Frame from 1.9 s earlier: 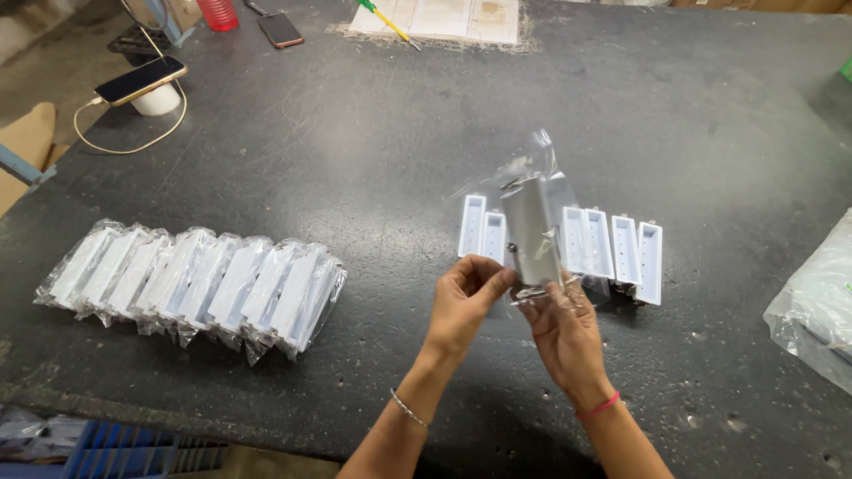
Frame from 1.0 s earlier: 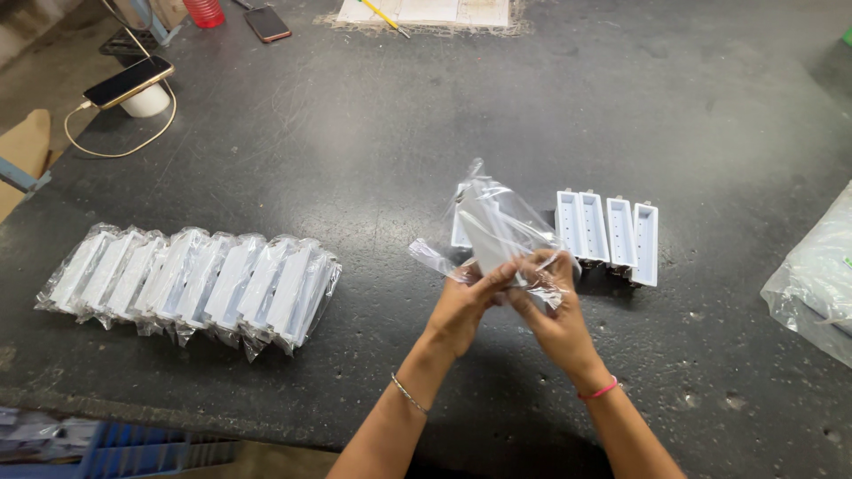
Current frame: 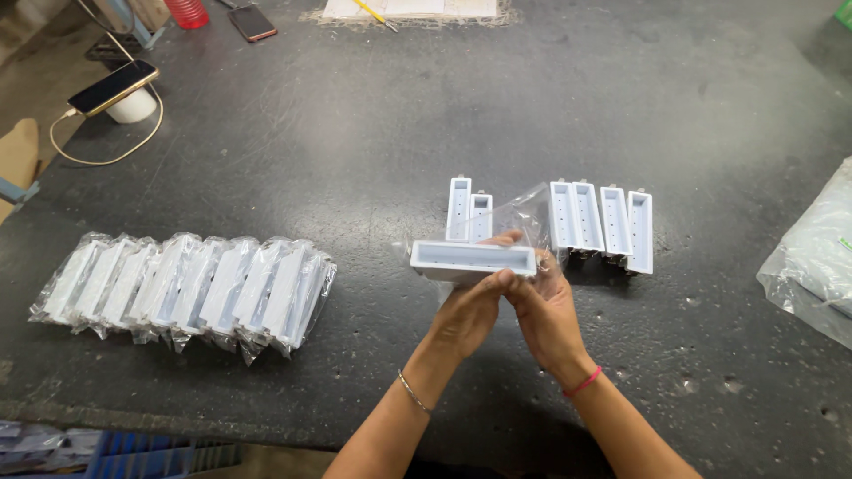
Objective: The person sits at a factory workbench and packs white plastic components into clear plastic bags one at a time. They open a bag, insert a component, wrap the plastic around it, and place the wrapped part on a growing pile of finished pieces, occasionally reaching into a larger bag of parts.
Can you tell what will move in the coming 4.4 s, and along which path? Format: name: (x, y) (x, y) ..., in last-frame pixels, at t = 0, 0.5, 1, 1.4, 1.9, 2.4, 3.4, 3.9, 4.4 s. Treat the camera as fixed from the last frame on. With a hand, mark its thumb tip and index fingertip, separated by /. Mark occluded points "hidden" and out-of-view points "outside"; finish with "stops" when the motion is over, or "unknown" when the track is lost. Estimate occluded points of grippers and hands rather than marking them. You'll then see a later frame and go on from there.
white plastic component in clear bag: (473, 261) (507, 294) (502, 328) (501, 344) (510, 296) (499, 313) (495, 310) (500, 304) (493, 303)
left hand: (506, 280)/(510, 242) (493, 272)/(483, 224) (436, 233)/(445, 225) (469, 256)/(475, 253) (512, 299)/(499, 261) (493, 261)/(481, 257) (519, 280)/(520, 248) (524, 296)/(518, 262) (508, 283)/(500, 259)
right hand: (515, 277)/(515, 252) (524, 271)/(519, 253) (497, 299)/(492, 283) (494, 316)/(487, 300) (535, 266)/(522, 251) (519, 281)/(506, 264) (524, 289)/(514, 261) (560, 253)/(557, 245) (556, 254)/(543, 245)

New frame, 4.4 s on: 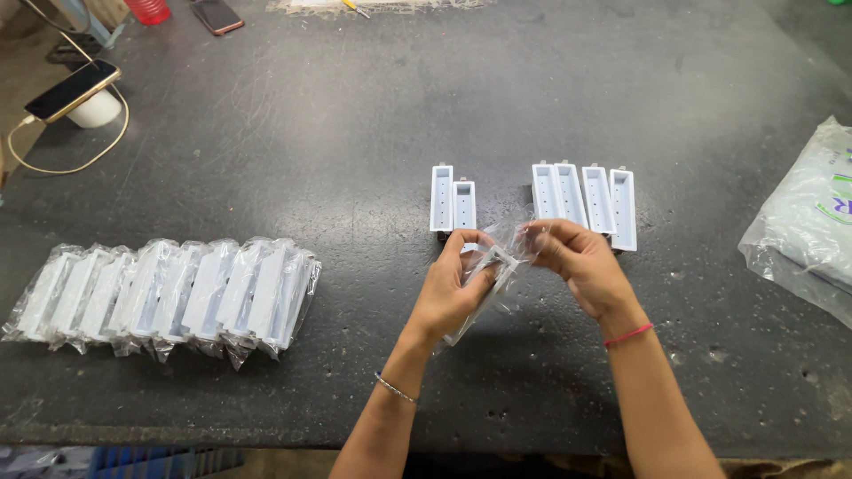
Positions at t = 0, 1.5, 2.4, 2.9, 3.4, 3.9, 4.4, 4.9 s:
white plastic component in clear bag: (482, 290) (501, 280) (500, 283) (496, 280) (494, 270) (228, 258) (197, 267) (280, 279)
left hand: (495, 268)/(486, 246) (502, 274)/(513, 260) (501, 273)/(508, 255) (504, 271)/(502, 252) (511, 267)/(511, 233) (254, 222)/(255, 202) (200, 237)/(201, 210) (444, 239)/(437, 208)
right hand: (541, 237)/(529, 229) (523, 251)/(507, 246) (514, 261)/(506, 248) (510, 271)/(501, 248) (520, 253)/(516, 232) (543, 222)/(537, 204) (557, 215)/(550, 203) (488, 258)/(492, 234)

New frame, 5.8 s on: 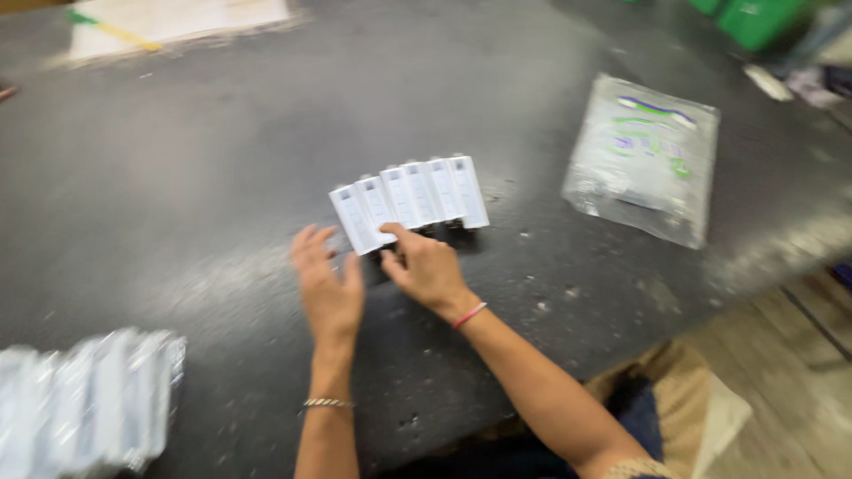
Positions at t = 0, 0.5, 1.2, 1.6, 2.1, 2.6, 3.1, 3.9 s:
small clear plastic bag: hidden hidden hidden hidden (655, 201) (598, 244) (442, 288) (413, 289)
left hand: (355, 255)/(333, 229) (343, 247)/(324, 228) (348, 248)/(335, 233) (352, 249)/(342, 236) (352, 246)/(344, 232) (397, 253)/(380, 229) (420, 258)/(415, 248) (404, 263)/(396, 253)
right hand: (386, 254)/(384, 231) (595, 219)/(586, 209) (632, 195)/(645, 191) (639, 190)/(648, 189) (650, 202)/(657, 197) (596, 233)/(595, 232) (429, 271)/(434, 245) (425, 260)/(425, 249)

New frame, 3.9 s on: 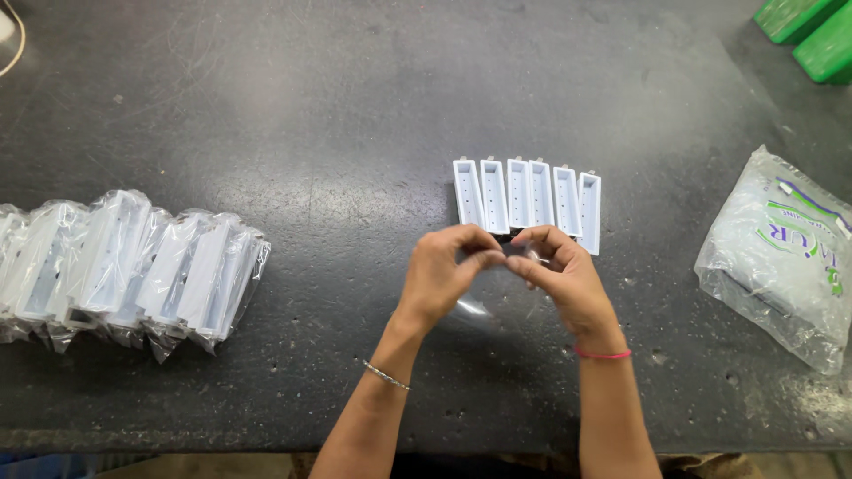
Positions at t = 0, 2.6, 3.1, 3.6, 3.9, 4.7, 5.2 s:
small clear plastic bag: (493, 286) hidden hidden hidden (609, 280) (470, 223) (446, 207)

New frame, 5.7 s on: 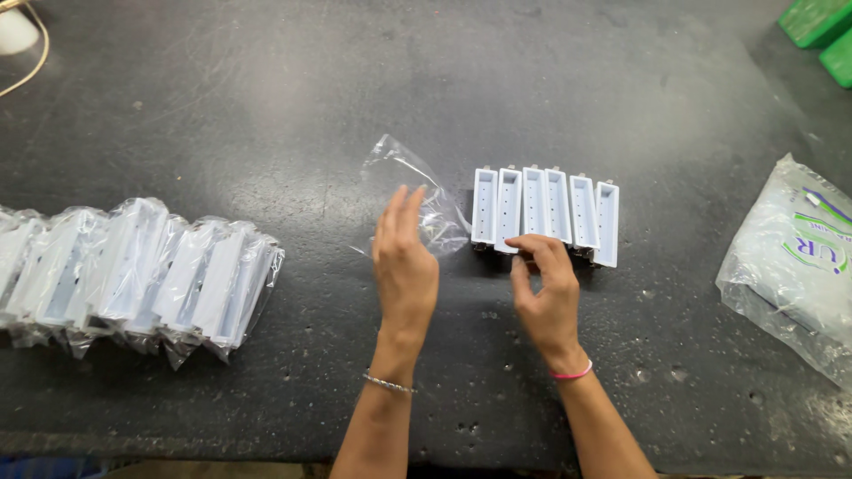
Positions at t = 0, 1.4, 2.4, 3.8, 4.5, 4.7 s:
white rectangular plastic component: (485, 206) (492, 263) (446, 238) (449, 335) (470, 276) (472, 290)
small clear plastic bag: (413, 200) (379, 239) (441, 234) (436, 327) (468, 278) (472, 278)
left hand: (410, 236)/(418, 190) (441, 234)/(446, 208) (510, 253)/(509, 231) (490, 313)/(469, 294) (471, 229)/(463, 226) (467, 227)/(458, 218)
right hand: (510, 262)/(506, 238) (533, 259)/(530, 261) (485, 286)/(488, 270) (503, 341)/(495, 329) (509, 282)/(501, 235) (496, 281)/(485, 259)

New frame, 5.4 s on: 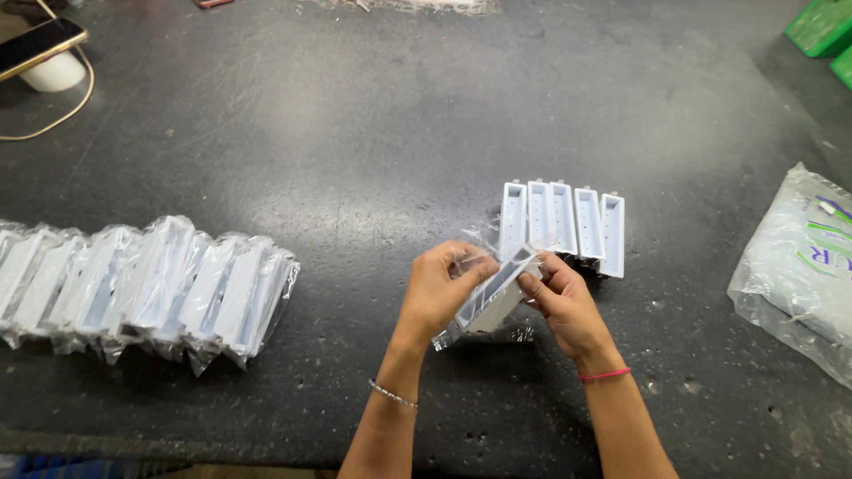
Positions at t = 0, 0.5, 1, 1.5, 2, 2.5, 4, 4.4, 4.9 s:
white rectangular plastic component: (498, 291) (489, 303) (490, 303) (479, 281) (491, 290) (496, 288) (508, 290) stops
small clear plastic bag: (490, 293) (489, 303) (493, 300) (492, 277) (506, 285) (507, 282) (518, 284) (525, 285) (519, 280)
left hand: (494, 267)/(488, 260) (499, 265)/(491, 253) (511, 276)/(489, 243) (499, 277)/(489, 245) (511, 279)/(503, 253) (515, 280)/(503, 256) (525, 285)/(526, 264) (525, 287)/(534, 267) (522, 283)/(520, 263)
right hand: (523, 276)/(514, 261) (513, 288)/(503, 268) (514, 294)/(509, 268) (542, 271)/(543, 235) (575, 253)/(564, 245) (537, 277)/(527, 262) (540, 276)/(530, 260) (542, 272)/(534, 260) (529, 281)/(523, 257)

